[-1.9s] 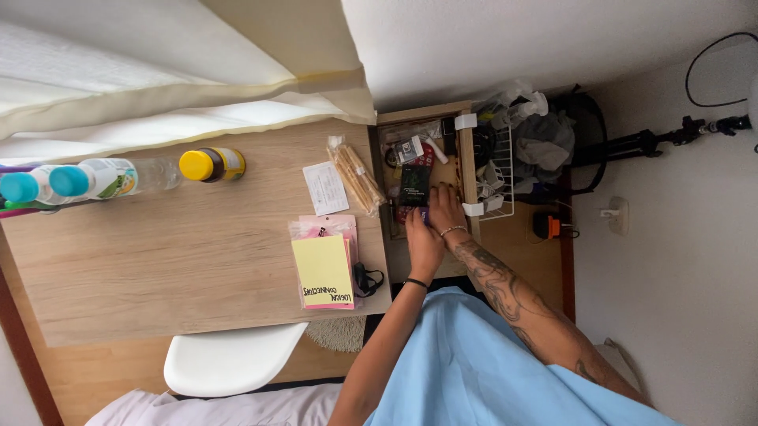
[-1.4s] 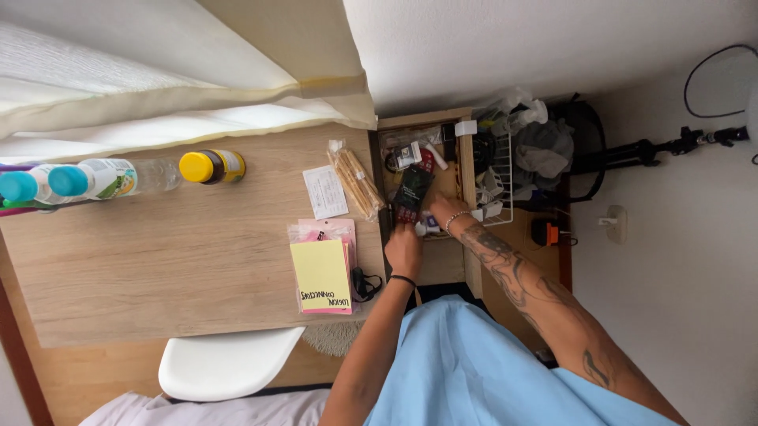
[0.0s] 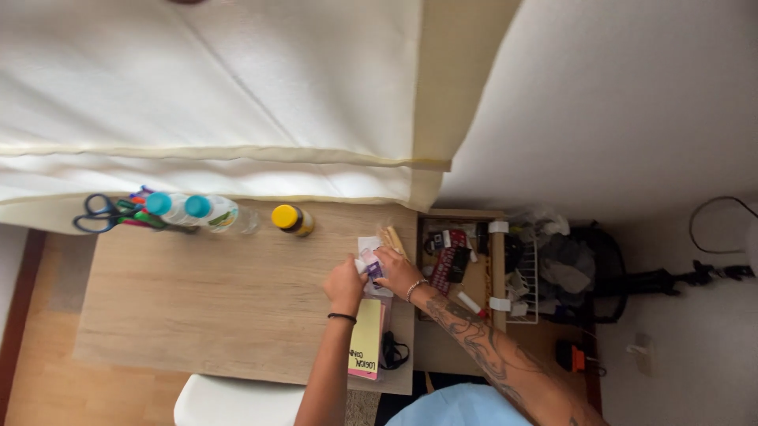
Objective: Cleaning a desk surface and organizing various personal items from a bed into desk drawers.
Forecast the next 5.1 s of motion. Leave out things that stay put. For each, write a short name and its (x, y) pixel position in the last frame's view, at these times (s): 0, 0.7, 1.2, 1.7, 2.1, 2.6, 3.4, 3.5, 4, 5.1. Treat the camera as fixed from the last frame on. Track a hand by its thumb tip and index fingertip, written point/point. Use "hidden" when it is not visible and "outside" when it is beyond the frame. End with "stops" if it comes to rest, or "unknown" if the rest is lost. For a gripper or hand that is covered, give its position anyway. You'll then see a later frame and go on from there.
small clear spray bottle: hidden hidden hidden hidden (459, 238) (459, 235) (351, 258) (348, 258) (335, 257) (335, 257)
red remote control: (444, 267) (444, 267) (444, 267) (466, 275) (455, 279) stops
left hand: (366, 275)/(352, 261) (468, 266)/(457, 220) (458, 262)/(442, 229) (454, 261)/(448, 235) (447, 258)/(448, 232) (447, 257)/(447, 227) (361, 287)/(339, 258) (365, 287)/(336, 257) (421, 279)/(392, 238) (449, 281)/(443, 274)
right hand: (378, 281)/(378, 252) (469, 260)/(468, 221) (475, 257)/(463, 225) (474, 250)/(470, 235) (478, 262)/(472, 243) (468, 251)/(470, 248) (384, 282)/(379, 278) (387, 289)/(376, 271) (463, 286)/(465, 241) (457, 304)/(460, 271)

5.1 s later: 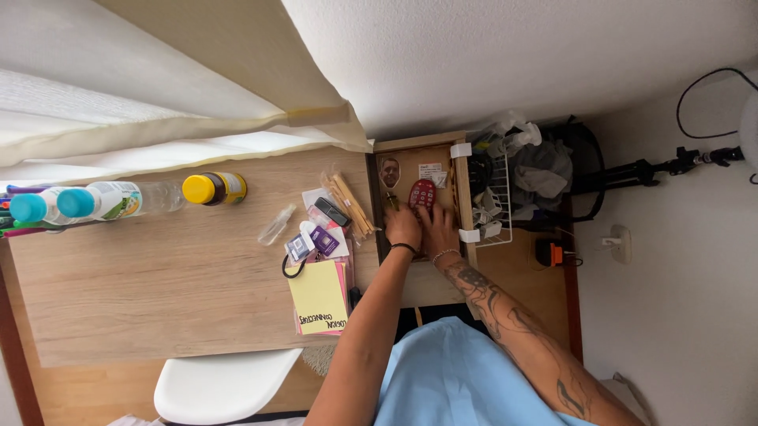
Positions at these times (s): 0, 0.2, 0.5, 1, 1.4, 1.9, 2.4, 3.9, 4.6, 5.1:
red remote control: (422, 201) (422, 201) (422, 201) (422, 201) (422, 201) (422, 201) (422, 201) (571, 195) (567, 211) (561, 199)
black printed packet: hidden hidden hidden (426, 206) (325, 218) (284, 247) (293, 227) stops
white lip balm tube: hidden hidden hidden (430, 201) (326, 209) (280, 242) (274, 233) stops
yellow lighter: (393, 201) (398, 205) (399, 214) (399, 210) (263, 229) (253, 264) (248, 251) stops
dark pen-like tube and small round jar: hidden hidden hidden hidden (283, 247) (277, 262) (278, 265) stops
left hand: (411, 216)/(405, 210) (410, 225)/(406, 219) (407, 240)/(404, 236) (396, 233)/(398, 232) (291, 254)/(282, 238) (279, 272)/(268, 260) (293, 271)/(264, 252) (460, 263)/(441, 220) (510, 226)/(512, 200) (499, 212)/(506, 198)
right hand: (422, 239)/(421, 205) (429, 234)/(423, 202) (433, 224)/(427, 204) (420, 208)/(422, 194) (314, 223)/(315, 202) (272, 253)/(270, 230) (350, 235)/(357, 217) (541, 224)/(580, 196) (547, 233)/(577, 213) (541, 220)/(571, 202)

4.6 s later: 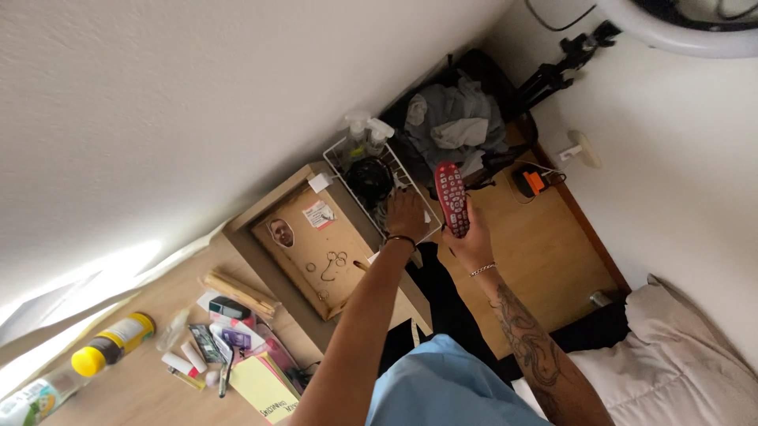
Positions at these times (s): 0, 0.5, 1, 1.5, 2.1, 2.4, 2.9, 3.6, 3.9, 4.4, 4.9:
red remote control: (452, 199) (444, 186) (413, 186) (389, 184) (394, 183) (399, 193) (404, 203) (394, 190) (395, 190) (402, 196) (401, 192)
coiled black cable: (370, 178) (370, 178) (370, 178) (370, 178) (356, 170) (357, 170) (357, 176) (352, 180) (352, 180) (352, 180) (353, 171)
left hand: (427, 222)/(418, 193) (412, 211)/(413, 191) (406, 214)/(404, 194) (396, 227)/(392, 204) (388, 194)/(371, 171) (379, 187)/(372, 168) (386, 200)/(384, 177) (411, 228)/(412, 231) (401, 232)/(399, 233) (379, 184)/(372, 192) (381, 175)/(379, 188)
right hand: (446, 230)/(467, 193) (437, 217)/(459, 181) (422, 212)/(430, 178) (405, 206)/(404, 186) (429, 223)/(412, 192) (427, 218)/(411, 195) (421, 227)/(406, 196) (418, 218)/(401, 181) (417, 225)/(400, 200) stops

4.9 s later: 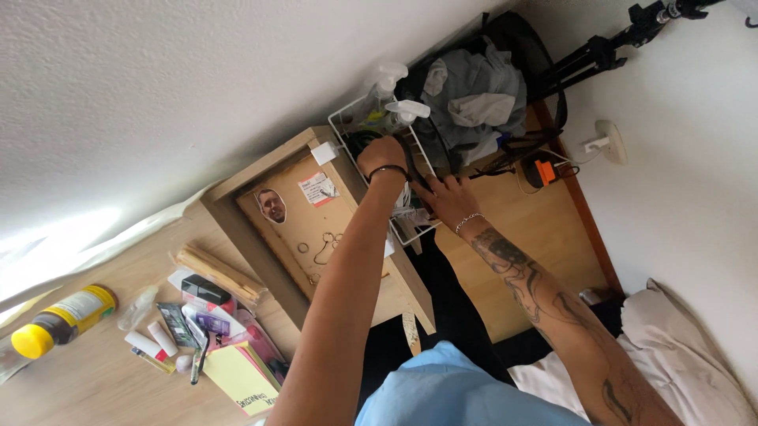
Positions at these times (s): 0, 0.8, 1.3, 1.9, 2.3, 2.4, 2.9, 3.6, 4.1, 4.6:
coiled black cable: (362, 142) hidden hidden hidden (351, 164) (351, 164) hidden hidden hidden hidden
metal key ring: (338, 241) (338, 241) (338, 241) (338, 241) (338, 241) (338, 241) (338, 241) (331, 251) (319, 254) (321, 259)
left hand: (392, 150)/(389, 164) (390, 144)/(388, 144) (382, 150)/(380, 153) (383, 154)/(382, 157) (367, 192)/(378, 175) (341, 232)/(350, 212) (245, 424)/(247, 413) outside/(241, 414) (262, 364)/(258, 352) (279, 328)/(286, 310)
right hand: (432, 215)/(413, 182) (420, 166)/(423, 155) (409, 167)/(415, 154) (401, 163)/(402, 160) (458, 211)/(456, 200) (470, 227)/(467, 217) (340, 284)/(328, 264) (327, 268)/(314, 261) (315, 279)/(306, 263) (316, 268)/(314, 266)

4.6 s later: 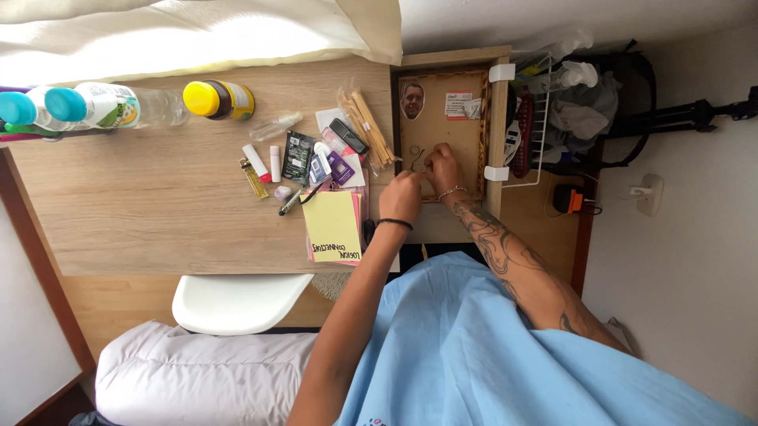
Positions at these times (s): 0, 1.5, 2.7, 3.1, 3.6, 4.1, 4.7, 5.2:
metal key ring: (429, 163) hidden (383, 208) stops
left hand: (414, 188)/(424, 177) (343, 239)/(340, 225) (351, 235)/(349, 222) (363, 224)/(363, 213) (375, 207)/(378, 196) (379, 206)/(380, 192) (380, 201)/(377, 199) (383, 223)/(377, 213)
right hand: (428, 166)/(429, 163) (424, 160)/(423, 155) (420, 167)/(422, 156) (424, 168)/(424, 163) (392, 187)/(392, 181) (419, 148)/(419, 141) (418, 180)/(418, 170) (421, 181)/(421, 175)

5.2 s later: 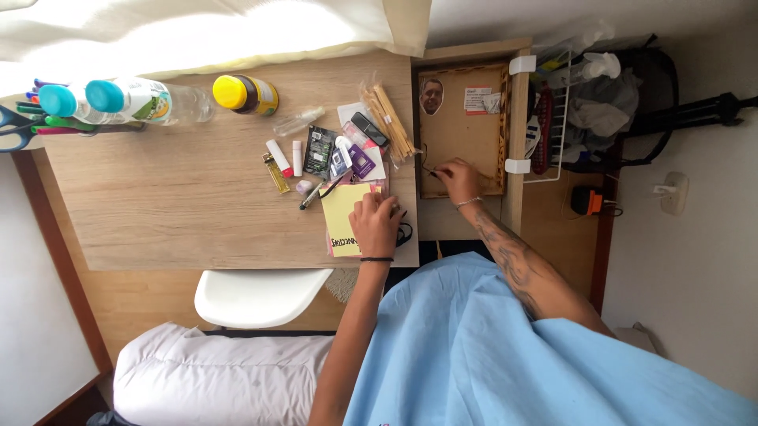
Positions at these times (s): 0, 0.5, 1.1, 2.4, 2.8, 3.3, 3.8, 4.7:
thin metal hook: (424, 160) (424, 160) (424, 156) (275, 246) (282, 239) (286, 235) stops
small brown stick: (479, 172) (479, 172) (479, 172) (479, 172) (479, 172) (479, 172) (475, 172) (296, 200)
left hand: (400, 212)/(394, 202) (398, 208)/(396, 204) (390, 214)/(388, 209) (284, 286)/(275, 283) (272, 300)/(264, 295) (309, 240)/(306, 228) (395, 191)/(397, 176) (276, 260)/(271, 252)
right hand: (437, 173)/(438, 168) (425, 197)/(423, 189) (428, 158)/(431, 155) (282, 248)/(281, 246) (292, 240)/(287, 236) (365, 183)/(360, 172) (486, 178)/(483, 172) (299, 205)/(294, 199)

